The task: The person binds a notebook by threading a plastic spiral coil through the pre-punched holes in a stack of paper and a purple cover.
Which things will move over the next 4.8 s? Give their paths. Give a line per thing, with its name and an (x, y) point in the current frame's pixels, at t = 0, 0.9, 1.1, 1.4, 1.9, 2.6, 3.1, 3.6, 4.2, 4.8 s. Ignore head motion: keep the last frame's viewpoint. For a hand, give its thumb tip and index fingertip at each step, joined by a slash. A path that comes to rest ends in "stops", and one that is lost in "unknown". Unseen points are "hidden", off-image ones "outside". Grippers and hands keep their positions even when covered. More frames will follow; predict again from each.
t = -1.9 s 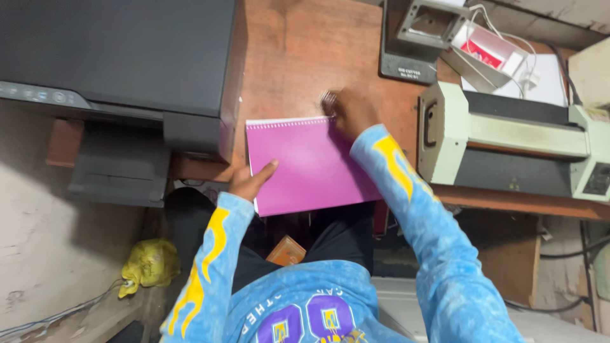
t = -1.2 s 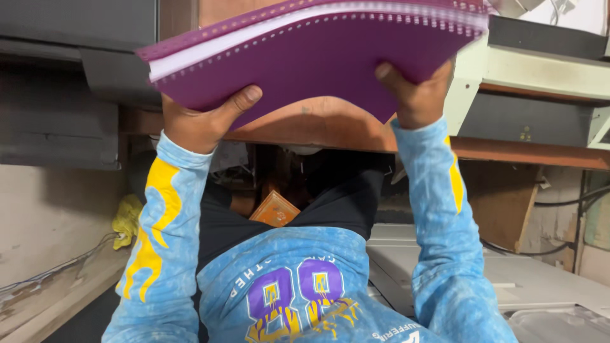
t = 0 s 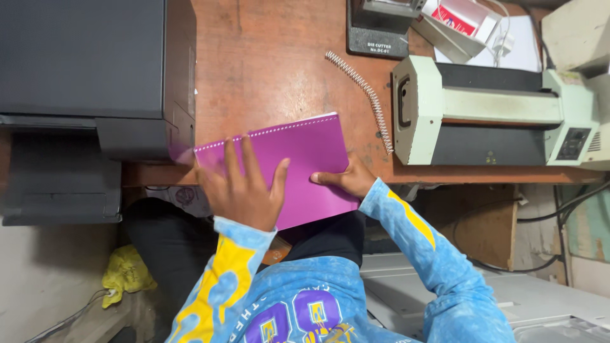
purple-covered punched paper stack: (286, 171) (286, 183) (289, 177) (290, 182) (289, 180) (292, 181) (291, 181) (293, 180) (294, 182) (246, 186)
white plastic spiral coil: (370, 93) (343, 63) (316, 62) (382, 183) (376, 181) (372, 190) (372, 177) (371, 184) (371, 178) (327, 165)
left hand: (283, 161)/(247, 136) (324, 130)/(315, 126) (325, 128)/(317, 126) (323, 126)/(315, 127) (323, 126)/(316, 127) (324, 127)/(316, 128) (325, 127)/(315, 129) (324, 126)/(313, 129) (325, 129)/(314, 130) (323, 169)/(311, 164)
right hand: (314, 178)/(314, 166) (336, 60)/(344, 48) (323, 62)/(322, 57) (344, 128)/(339, 120) (342, 120)/(341, 116) (345, 126)/(335, 119) (343, 128)/(339, 119) (341, 126)/(339, 119) (337, 127)/(331, 112) (344, 170)/(343, 152)

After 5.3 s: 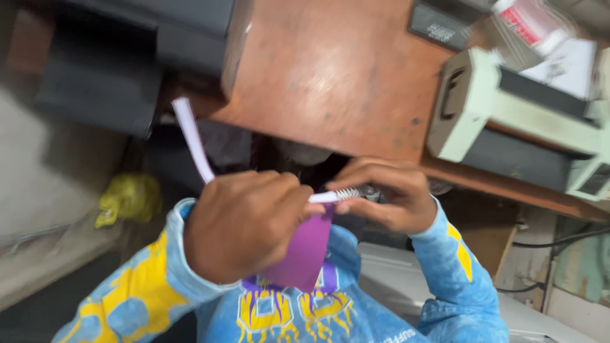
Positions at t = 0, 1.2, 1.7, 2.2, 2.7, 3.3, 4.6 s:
purple-covered punched paper stack: (291, 246) (255, 280) (253, 268) (256, 266) (256, 269) (258, 272) (256, 268)
white plastic spiral coil: (356, 193) (315, 213) (317, 201) (335, 172) (344, 175) (327, 210) (317, 211)
left hand: (314, 213)/(294, 206) (288, 230)/(284, 221) (288, 218)/(286, 208) (291, 218)/(288, 209) (292, 223)/(290, 213) (295, 224)/(292, 216) (293, 229)/(284, 216)
right hand: (341, 210)/(339, 188) (304, 226)/(298, 218) (298, 212)/(297, 203) (300, 211)/(299, 206) (308, 213)/(299, 210) (307, 216)/(302, 211) (303, 226)/(302, 213)

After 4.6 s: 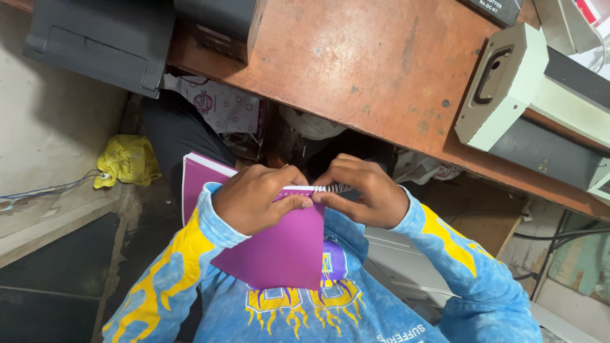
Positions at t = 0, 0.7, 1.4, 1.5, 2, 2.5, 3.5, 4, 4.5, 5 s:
white plastic spiral coil: (337, 188) (350, 187) (339, 189) (337, 191) (339, 190) (320, 196) (348, 193) (348, 190) (342, 188) (346, 194)
left hand: (310, 204)/(300, 189) (302, 207)/(301, 192) (303, 206)/(300, 192) (302, 205)/(300, 190) (302, 205)/(293, 194) (303, 209)/(294, 198) (304, 213)/(302, 197) (304, 214)/(299, 197) (302, 211)/(298, 195) (303, 216)/(298, 196)

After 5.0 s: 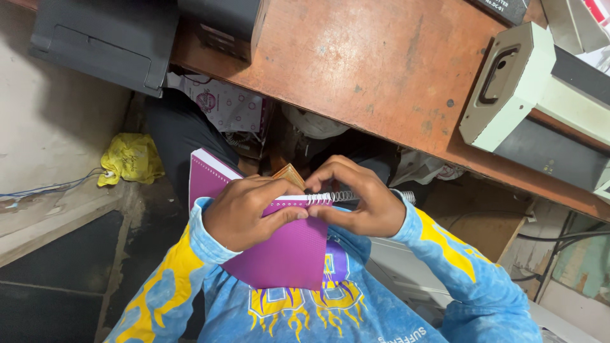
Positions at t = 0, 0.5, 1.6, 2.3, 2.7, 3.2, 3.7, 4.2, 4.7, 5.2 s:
purple-covered punched paper stack: (271, 248) (271, 247) (271, 252) (282, 235) (348, 74) (434, 91) (395, 64) (397, 73) (370, 100) (353, 113)
white plastic spiral coil: (347, 196) (344, 196) (343, 199) (344, 179) (588, 137) (576, 146) (483, 122) (459, 126) (441, 123) (435, 122)
left hand: (303, 218)/(297, 197) (304, 218)/(296, 200) (300, 220)/(299, 200) (313, 194)/(316, 149) (515, 120)/(607, 86) (360, 86)/(363, 34) (351, 66)/(343, 47) (346, 76)/(337, 57) (323, 99)/(304, 40) (418, 71)/(413, 66)
right hand: (315, 213)/(312, 189) (310, 208)/(312, 197) (314, 212)/(316, 198) (329, 186)/(324, 179) (491, 129)/(491, 109) (494, 113)/(510, 103) (436, 92)/(442, 79) (420, 100)/(433, 90) (404, 129)/(403, 113) (404, 128)/(403, 117)

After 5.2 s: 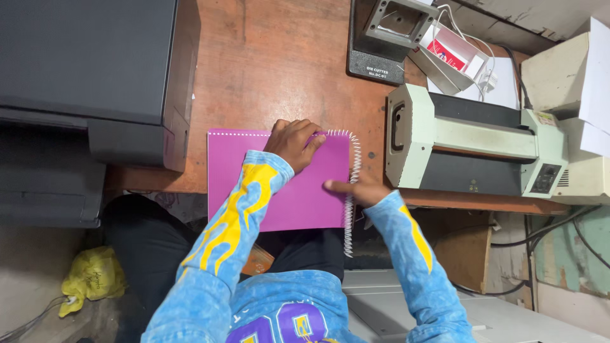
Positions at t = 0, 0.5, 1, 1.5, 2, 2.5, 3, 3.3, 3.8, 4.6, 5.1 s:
white plastic spiral coil: (355, 171) (341, 136) (351, 134) (386, 196) (385, 197) (349, 136) (347, 133) (345, 136) stops
left hand: (323, 139)/(319, 135) (323, 142)/(319, 135) (322, 141)/(319, 137) (322, 143)/(321, 136) (322, 143)/(320, 135) (322, 145)/(321, 136) (321, 145)/(320, 133) (317, 146)/(319, 131) (316, 145)/(317, 102) (314, 147)/(321, 107) (314, 148)/(323, 111)
right hand: (330, 184)/(330, 173) (335, 135)/(335, 131) (331, 135)/(331, 132) (333, 132)/(330, 125) (331, 136)/(330, 127) (331, 136)/(329, 131) (331, 132)/(327, 124) (330, 141)/(329, 133) (328, 139)/(326, 133) (328, 133)/(326, 131) (326, 133)/(326, 132)

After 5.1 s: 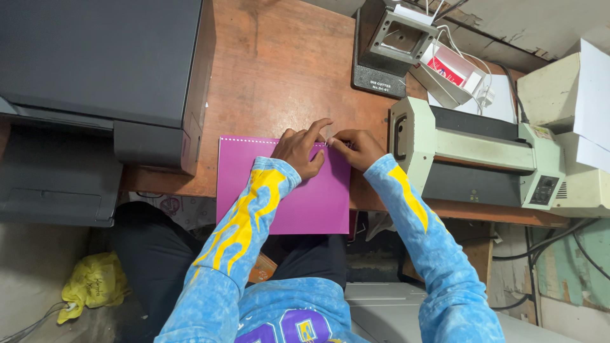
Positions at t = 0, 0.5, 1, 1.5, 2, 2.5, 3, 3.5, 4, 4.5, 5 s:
white plastic spiral coil: (345, 145) (344, 146) (332, 147) (341, 146) (339, 146) (341, 145) (341, 149) (344, 146) (342, 146) (340, 146) (335, 147)
left hand: (320, 155)/(329, 120) (320, 154)/(325, 120) (316, 154)/(325, 120) (315, 152)/(324, 121) (315, 152)/(322, 121) (321, 152)/(325, 129) (315, 154)/(305, 145) stops
right hand: (332, 143)/(331, 142) (327, 143)/(327, 142) (330, 142)/(331, 143) (327, 143)/(326, 144) (322, 154)/(322, 142) (325, 142)/(328, 144) (325, 147)/(325, 145) (325, 147)/(325, 141) (325, 144)/(322, 142) (322, 146)/(325, 144) (320, 152)/(321, 139)

